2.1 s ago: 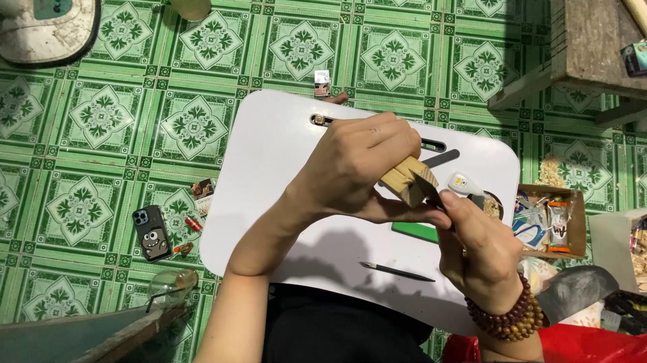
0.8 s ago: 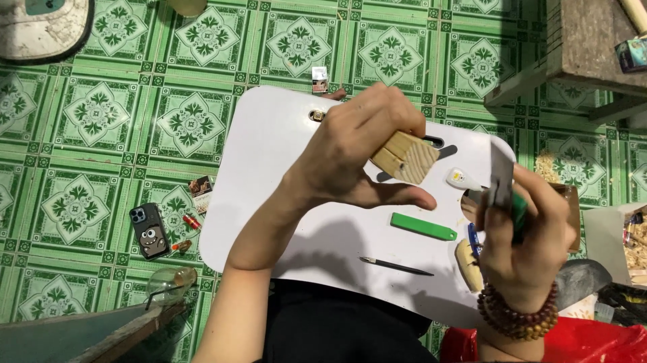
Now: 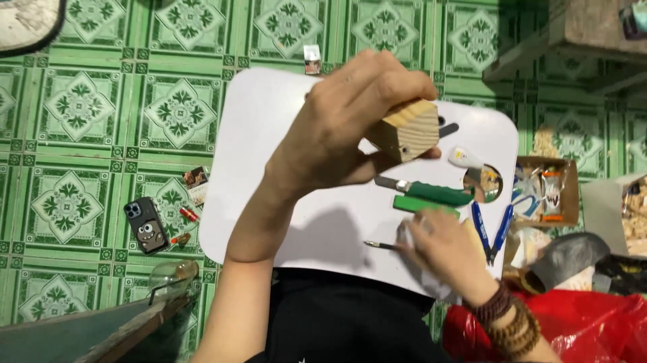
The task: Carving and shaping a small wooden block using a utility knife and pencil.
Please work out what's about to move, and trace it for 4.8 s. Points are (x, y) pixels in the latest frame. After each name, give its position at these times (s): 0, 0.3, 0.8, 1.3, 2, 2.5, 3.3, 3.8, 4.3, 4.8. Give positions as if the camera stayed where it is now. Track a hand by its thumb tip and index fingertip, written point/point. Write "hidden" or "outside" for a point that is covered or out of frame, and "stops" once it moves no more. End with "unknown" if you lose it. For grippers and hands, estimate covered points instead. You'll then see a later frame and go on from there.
wooden block: (406, 131) (406, 149) (402, 180) (395, 162) (404, 165) (406, 168) (405, 173) (411, 179) stops
black pen-style craft knife: (392, 247) (421, 246) (536, 239) (542, 149) (548, 236) (533, 228) (529, 209) (526, 215) (538, 215) (535, 213)
left hand: (444, 159)/(427, 100) (439, 184)/(430, 119) (444, 234)/(426, 163) (440, 214)/(414, 144) (442, 196)/(425, 146) (452, 213)/(425, 150) (459, 205)/(421, 151) (465, 216)/(427, 157) (465, 221)/(429, 157) (468, 214)/(422, 157)
right hand: (399, 246)/(407, 225) (411, 257)/(412, 241) (566, 262)/(529, 224) (515, 170)/(532, 118) (505, 227)/(480, 202) (501, 214)/(481, 195) (511, 208)/(480, 185) (513, 211)/(472, 196) (514, 209)/(481, 186) (510, 203)/(477, 187)

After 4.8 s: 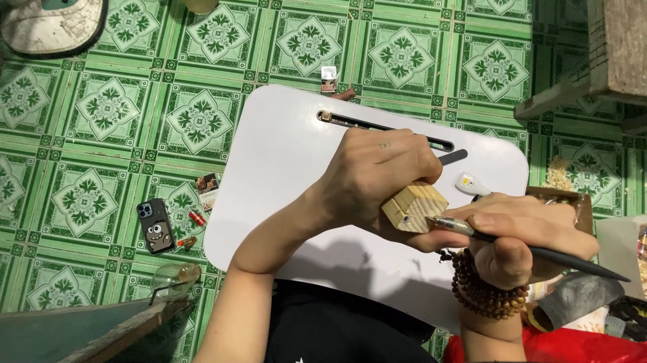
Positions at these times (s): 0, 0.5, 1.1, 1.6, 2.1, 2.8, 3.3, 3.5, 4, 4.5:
wooden block: (413, 206) (415, 200) (413, 206) (417, 203) (410, 206) (426, 193) (433, 196) (430, 197) (431, 194) (434, 180)
black pen-style craft knife: (531, 249) (521, 251) (521, 251) (518, 244) (527, 252) (533, 278) (516, 288) (517, 290) (516, 290) (500, 285)
left hand: (465, 244)/(423, 185) (458, 245)/(428, 176) (461, 240)/(418, 181) (469, 244)/(425, 182) (471, 252)/(420, 189) (440, 245)/(449, 175) (453, 240)/(470, 175) (454, 235)/(467, 179) (454, 233)/(466, 167) (441, 202)/(460, 149)
right hand: (510, 236)/(479, 217) (506, 244)/(479, 219) (502, 245)/(468, 220) (502, 235)/(471, 218) (508, 235)/(471, 220) (484, 260)/(486, 233) (471, 265)/(470, 230) (473, 261)/(473, 234) (471, 253)/(470, 231) (454, 235)/(459, 216)

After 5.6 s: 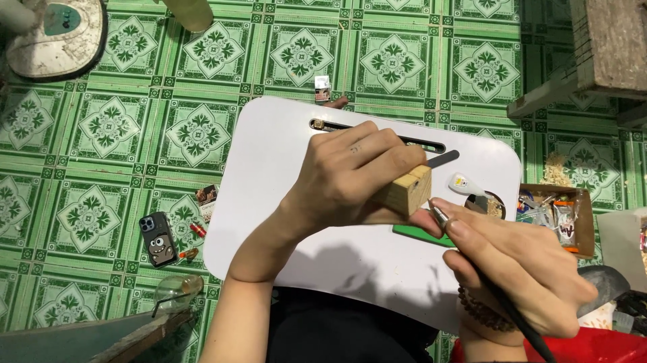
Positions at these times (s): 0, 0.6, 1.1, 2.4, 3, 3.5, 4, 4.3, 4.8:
black pen-style craft knife: (491, 284) (481, 294) (480, 289) (477, 287) (475, 281) (463, 274) (471, 283) stops
left hand: (426, 220)/(420, 157) (429, 215)/(422, 160) (427, 216)/(421, 157) (425, 214)/(415, 155) (428, 209)/(417, 152) (422, 205)/(411, 146) (423, 207)/(416, 153) (421, 202)/(416, 148) (420, 211)/(414, 158)
right hand: (446, 249)/(451, 230) (440, 262)/(435, 249) (462, 292)/(435, 246) (447, 237)/(438, 243) (455, 263)/(429, 231) (416, 210)/(434, 226) (434, 234)/(435, 232) (438, 230)/(435, 224) (421, 230)/(436, 231)

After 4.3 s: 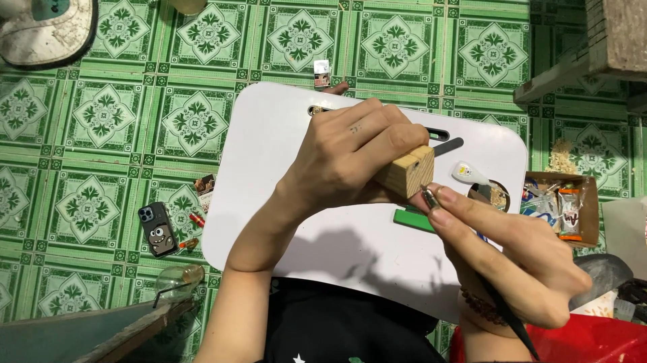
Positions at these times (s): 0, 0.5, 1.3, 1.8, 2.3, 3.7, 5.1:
wooden block: (408, 171) (405, 179) (408, 187) (409, 191) (408, 189) (404, 193) (398, 196)
black pen-style craft knife: (480, 276) (481, 278) (497, 284) (512, 285) (502, 285) (503, 289) (492, 283)
left hand: (426, 194)/(422, 136) (425, 203)/(419, 146) (428, 210)/(417, 154) (445, 225)/(415, 165) (433, 218)/(410, 162) (435, 235)/(408, 170) (433, 223)/(403, 176)
right hand: (444, 223)/(440, 217) (426, 223)/(442, 224) (421, 224)/(440, 232) (471, 285)/(448, 232) (434, 235)/(437, 230) (468, 290)/(433, 234) (421, 214)/(432, 222)

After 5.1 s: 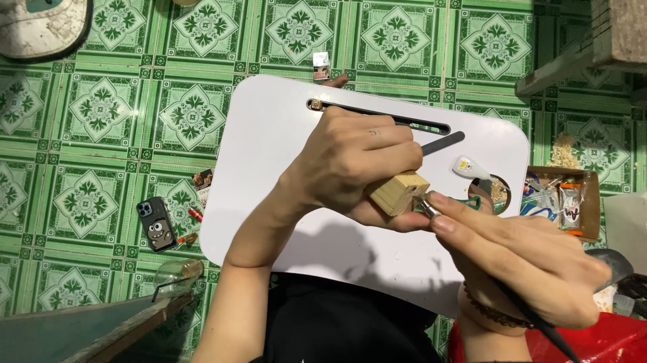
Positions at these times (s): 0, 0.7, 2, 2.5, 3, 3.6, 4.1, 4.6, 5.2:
wooden block: (398, 192) (423, 196) (418, 215) (420, 199) (413, 203) (413, 213) (417, 207) (418, 199) (420, 215)
black pen-style craft knife: (494, 280) (511, 282) (538, 242) (485, 290) (514, 262) (519, 221) (516, 278) (508, 276) (530, 247)
left hand: (435, 220)/(404, 171) (446, 249)/(440, 165) (432, 261)/(435, 184) (442, 254)/(431, 168) (433, 261)/(425, 167) (428, 266)/(427, 178) (429, 264)/(425, 168) (432, 246)/(424, 166) (425, 269)/(421, 181)
right hand: (422, 210)/(433, 218) (467, 244)/(476, 228) (488, 223)/(469, 210) (448, 260)/(453, 234) (473, 233)/(456, 214) (485, 215)/(454, 217) (472, 246)/(468, 234) (471, 247)/(465, 215) (488, 235)/(466, 216)

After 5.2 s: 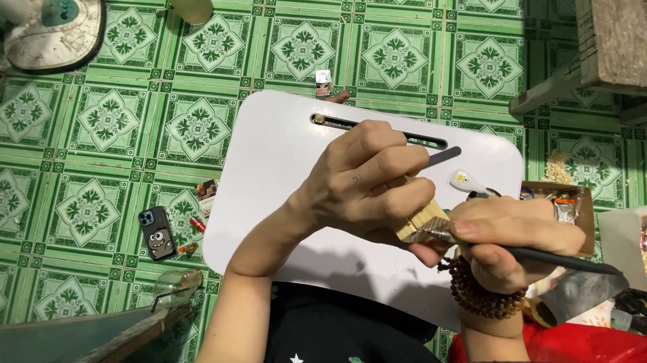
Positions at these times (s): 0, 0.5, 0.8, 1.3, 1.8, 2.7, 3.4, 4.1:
wooden block: (422, 221) (419, 229) (419, 227) (417, 221) (417, 206) (418, 211) (424, 226) (428, 221)
black pen-style craft knife: (524, 253) (525, 256) (527, 256) (524, 256) (511, 281) (493, 287) (502, 292) (523, 300)
left hand: (427, 271)/(422, 189) (426, 280)/(426, 200) (427, 276)/(431, 197) (426, 268)/(434, 195) (428, 256)/(431, 178) (427, 253)/(422, 179) (439, 272)/(424, 195) (441, 237)/(436, 180)
right hand: (485, 242)/(463, 225) (490, 251)/(463, 230) (494, 243)/(463, 230) (488, 235)/(460, 227) (476, 250)/(466, 229) (451, 257)/(442, 240) (474, 290)/(457, 249) (465, 284)/(443, 255)

